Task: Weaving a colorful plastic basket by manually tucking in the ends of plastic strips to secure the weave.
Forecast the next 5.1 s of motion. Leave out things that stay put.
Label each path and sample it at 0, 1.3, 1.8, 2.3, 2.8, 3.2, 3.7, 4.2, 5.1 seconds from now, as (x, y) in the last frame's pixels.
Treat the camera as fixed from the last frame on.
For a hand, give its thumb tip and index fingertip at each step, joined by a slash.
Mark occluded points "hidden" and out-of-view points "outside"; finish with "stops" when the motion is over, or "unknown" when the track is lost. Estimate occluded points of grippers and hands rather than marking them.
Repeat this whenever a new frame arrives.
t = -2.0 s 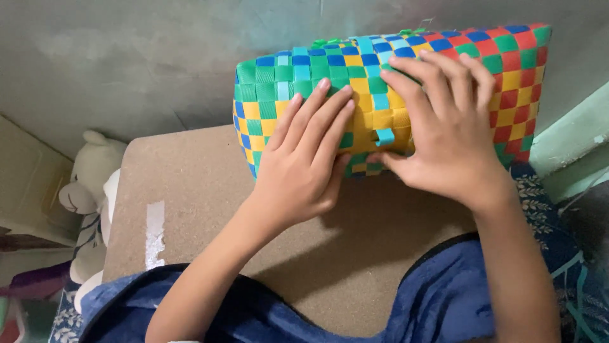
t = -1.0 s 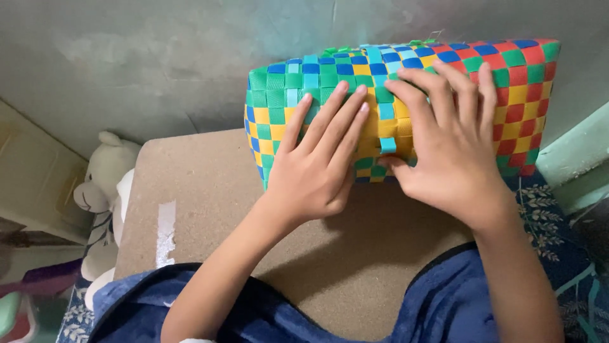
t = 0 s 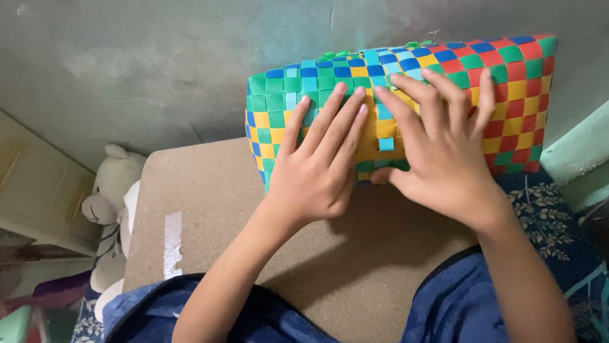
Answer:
colorful woven plastic basket: (400, 112) (398, 115) (400, 110) (405, 119) (406, 126) (402, 136) (399, 142) (392, 140) (398, 152)
left hand: (353, 161)/(364, 103) (353, 164)/(368, 106) (368, 195)/(390, 130) (366, 186)/(370, 134) (360, 169)/(335, 98) (360, 175)/(345, 166) (354, 170)/(339, 175) (348, 168)/(333, 175) (363, 171)/(345, 150)
right hand: (370, 171)/(381, 89) (382, 137)/(386, 91) (387, 195)/(383, 95) (407, 187)/(423, 86) (430, 198)/(439, 82) (428, 201)/(422, 121) (382, 170)/(373, 146) (388, 187)/(369, 163) (357, 254)/(362, 208)

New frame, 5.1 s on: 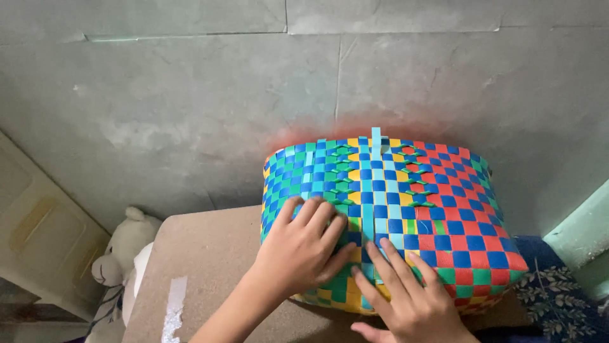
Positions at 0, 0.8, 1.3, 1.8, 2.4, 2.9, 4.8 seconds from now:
colorful woven plastic basket: (388, 224) (390, 223) (392, 223) (392, 224) (392, 226) (390, 223) (409, 222)
left hand: (353, 241)/(337, 221) (361, 249)/(342, 193) (362, 251)/(343, 194) (366, 252)/(343, 195) (366, 254)/(344, 196) (350, 247)/(335, 193) (342, 250)/(357, 220)
right hand: (350, 322)/(355, 274) (358, 297)/(360, 268) (349, 310)/(357, 272) (348, 309)/(360, 270) (352, 310)/(360, 273) (375, 302)/(379, 259) unknown

